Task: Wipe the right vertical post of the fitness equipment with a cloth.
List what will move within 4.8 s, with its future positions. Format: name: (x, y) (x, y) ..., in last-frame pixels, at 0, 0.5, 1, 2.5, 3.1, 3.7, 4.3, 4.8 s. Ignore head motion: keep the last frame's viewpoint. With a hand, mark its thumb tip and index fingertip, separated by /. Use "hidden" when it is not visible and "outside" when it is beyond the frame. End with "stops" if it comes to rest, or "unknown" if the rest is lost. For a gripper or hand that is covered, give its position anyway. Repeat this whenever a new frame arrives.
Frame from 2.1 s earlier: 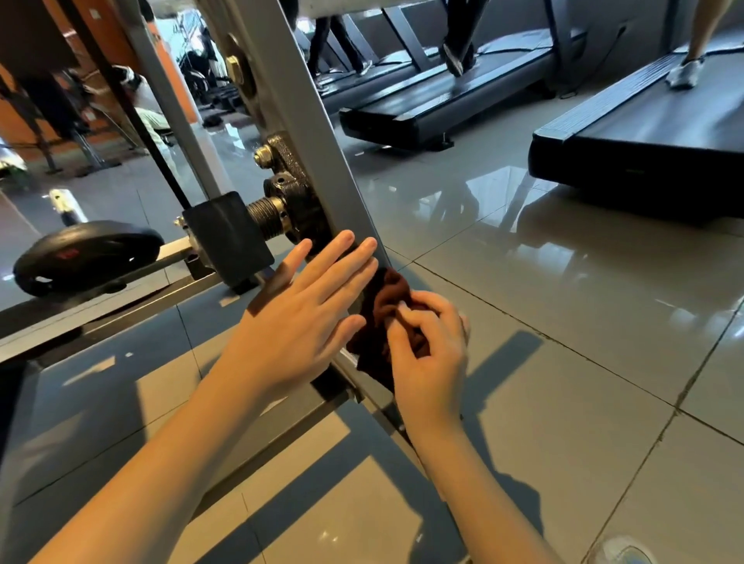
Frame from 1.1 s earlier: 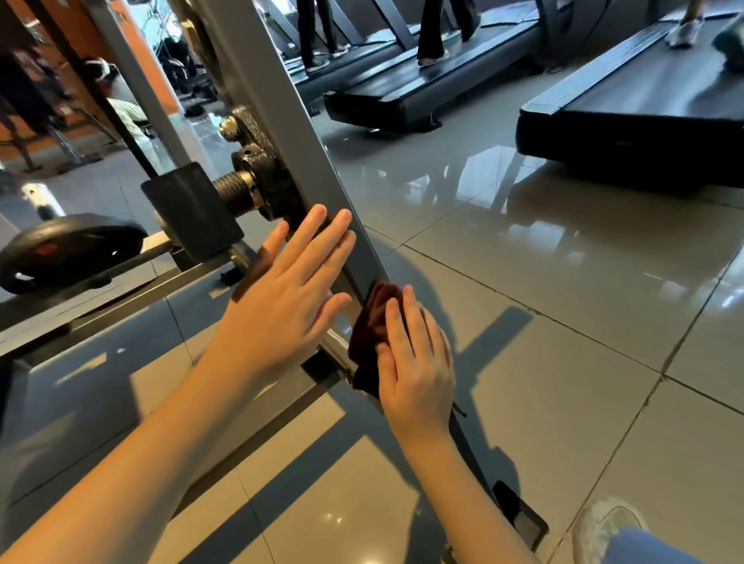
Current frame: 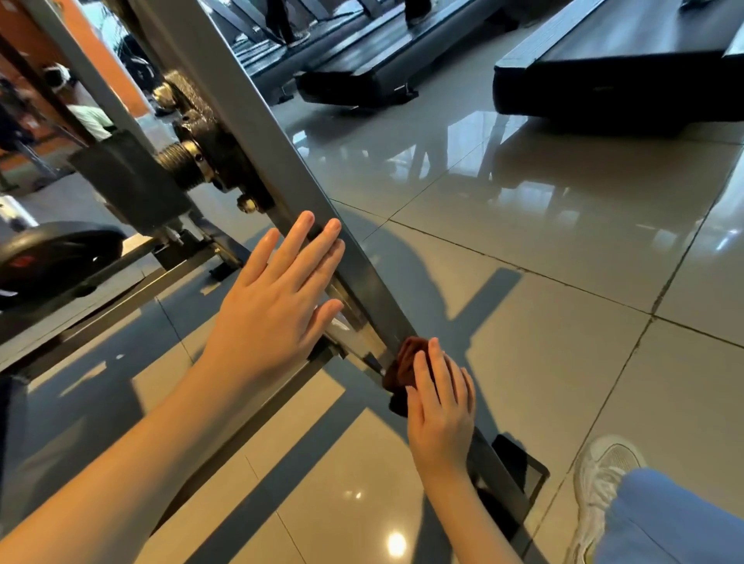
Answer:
dark reddish-brown cloth: (409, 367) (421, 383) (438, 411) (461, 440) (433, 401) (393, 325) (396, 357) (371, 353)
left hand: (347, 288)/(333, 238) (355, 299)/(348, 242) (363, 307)/(360, 251) (412, 386)/(422, 335) (397, 371)/(409, 323) (371, 335)/(378, 285) (388, 375)/(384, 343) (338, 329)/(332, 318)
right hand: (410, 382)/(423, 347) (428, 392)/(437, 359) (461, 402)/(466, 373) (490, 436)/(499, 416) (454, 397)/(465, 368) (395, 334)/(417, 296) (405, 378)/(399, 348) (396, 325)/(377, 285)

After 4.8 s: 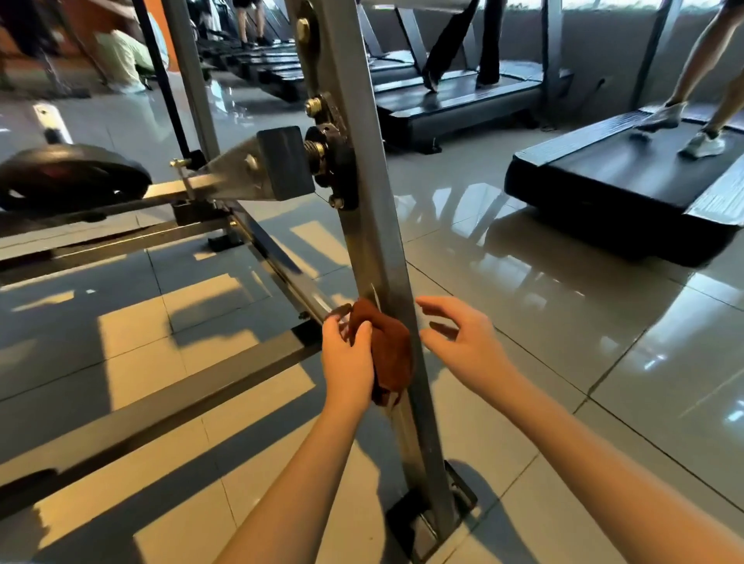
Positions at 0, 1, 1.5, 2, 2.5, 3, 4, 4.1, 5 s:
dark reddish-brown cloth: (382, 347) (378, 296) (372, 292) (366, 289) (383, 343) (393, 358) (406, 386) (408, 369) (403, 362)
left hand: (363, 320)/(357, 311) (366, 281)/(353, 261) (358, 265)/(358, 264) (355, 272)/(359, 268) (368, 319)/(377, 307) (373, 337)/(365, 324) (385, 361)/(374, 352) (385, 354)/(369, 341) (380, 343)/(361, 329)
right hand: (417, 327)/(411, 293) (418, 318)/(398, 276) (424, 317)/(400, 276) (427, 320)/(400, 274) (432, 323)/(403, 274) (430, 322)/(398, 276) (429, 350)/(401, 303) (432, 360)/(402, 314) (438, 358)/(405, 315)

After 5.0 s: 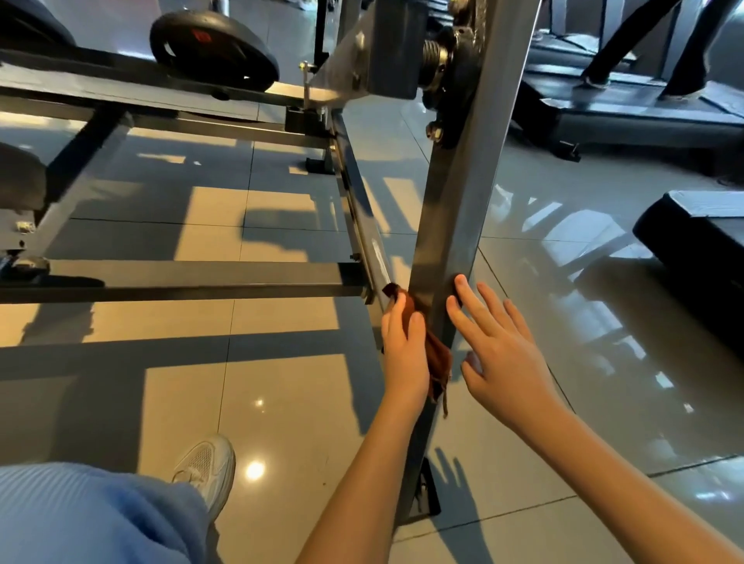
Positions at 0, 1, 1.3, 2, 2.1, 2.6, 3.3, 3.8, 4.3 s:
dark reddish-brown cloth: (428, 345) (405, 422) (423, 382) (413, 431) (416, 431) (415, 441) (413, 426) (412, 431) (406, 471)
left hand: (413, 314)/(401, 292) (392, 387)/(384, 369) (402, 354)/(391, 335) (392, 405)/(384, 388) (392, 404)/(389, 389) (398, 412)/(394, 398) (410, 413)/(385, 381) (415, 429)/(384, 392) (410, 469)/(378, 433)
right hand: (466, 360)/(452, 298) (455, 407)/(443, 342) (454, 400)/(442, 337) (455, 400)/(442, 339) (454, 401)/(442, 340) (455, 402)/(443, 337) (465, 424)/(440, 355) (459, 414)/(437, 352) (461, 410)/(438, 352)

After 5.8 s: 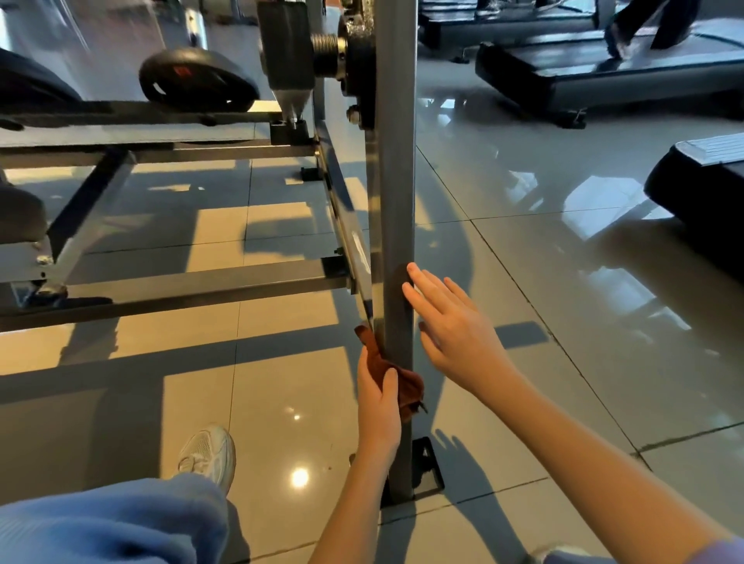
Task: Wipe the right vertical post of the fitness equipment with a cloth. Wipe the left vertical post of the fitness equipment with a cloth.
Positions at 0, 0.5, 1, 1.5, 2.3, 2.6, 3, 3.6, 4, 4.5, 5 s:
dark reddish-brown cloth: (396, 379) (390, 321) (454, 267) (421, 191) (416, 203) (408, 231) (402, 238) (401, 273) (403, 272) (398, 295) (398, 310)
left hand: (394, 363)/(372, 338) (414, 329)/(382, 298) (406, 253)/(390, 199) (400, 195)/(386, 141) (401, 163)/(390, 103) (398, 161)/(391, 100) (403, 159)/(392, 101) (394, 162)/(385, 112) (399, 233)/(391, 189) (394, 273)/(378, 232) (399, 312)/(383, 273)
right hand: (422, 327)/(406, 285) (423, 320)/(429, 350) (461, 247)/(462, 249) (436, 174)/(417, 168) (415, 196)/(412, 164) (408, 226)/(387, 220) (408, 234)/(387, 226) (401, 266)/(390, 251) (404, 274)/(399, 250) (403, 302)/(382, 295) (402, 314)/(387, 302)

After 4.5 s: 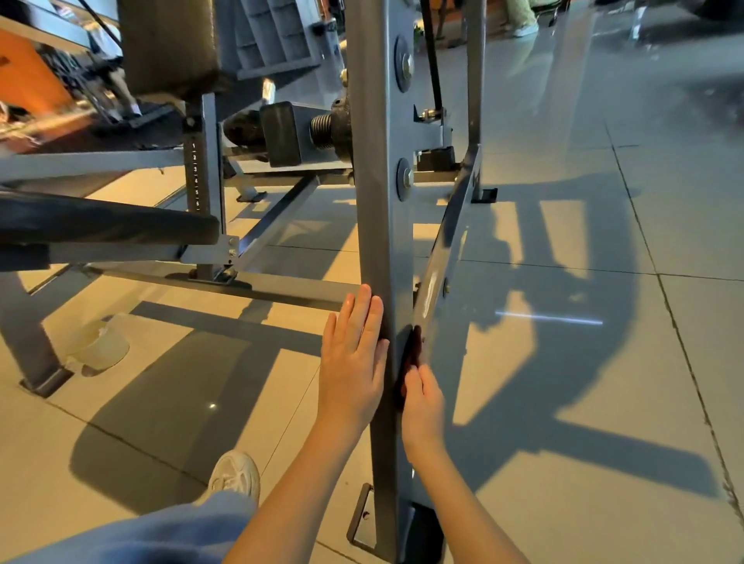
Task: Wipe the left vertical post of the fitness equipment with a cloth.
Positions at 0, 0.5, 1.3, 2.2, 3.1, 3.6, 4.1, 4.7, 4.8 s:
dark reddish-brown cloth: (412, 356) (413, 370) (411, 404) (407, 394) (415, 418) (414, 434) (411, 437) (410, 349) (411, 368)
left hand: (382, 335)/(373, 291) (385, 375)/(376, 331) (387, 386)/(376, 343) (385, 392)/(374, 349) (385, 408)/(377, 366) (383, 410)/(379, 369) (379, 407)/(377, 366) (374, 395)/(373, 351) (378, 365)/(373, 321)
right hand: (407, 365)/(401, 350) (410, 376)/(409, 358) (410, 408)/(415, 381) (403, 402)/(414, 376) (420, 420)/(425, 400) (416, 441)/(422, 421) (410, 443)/(412, 421) (408, 359)/(416, 331) (407, 380)/(412, 354)

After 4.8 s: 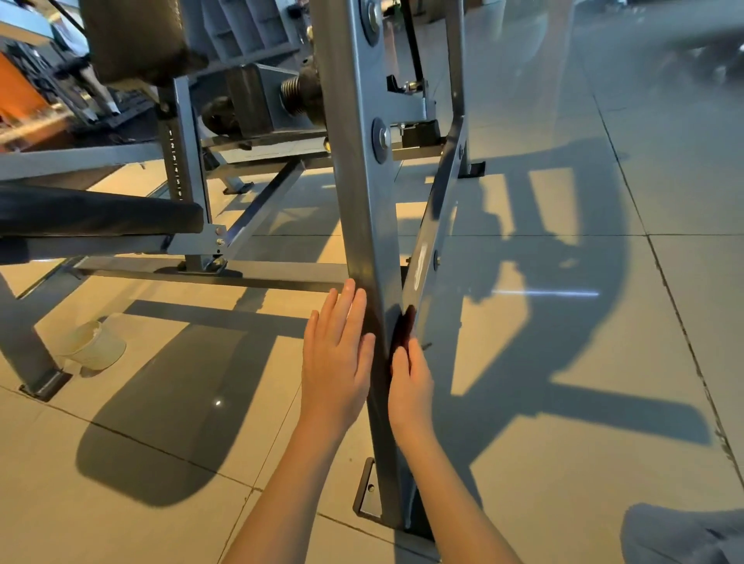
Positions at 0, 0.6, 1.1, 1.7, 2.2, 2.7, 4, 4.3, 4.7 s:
dark reddish-brown cloth: (402, 333) (392, 257) (389, 190) (372, 46) (383, 62) (399, 38) outside outside outside
left hand: (367, 329)/(360, 285) (360, 241)/(349, 198) (352, 215)/(349, 180) (338, 95)/(318, 33) (342, 95)/(322, 36) (340, 60)/outside outside outside outside
right hand: (399, 344)/(403, 319) (391, 268)/(399, 235) (387, 197)/(387, 176) (362, 59)/(359, 50) (384, 59)/(370, 75) (399, 31)/(384, 47) outside outside outside

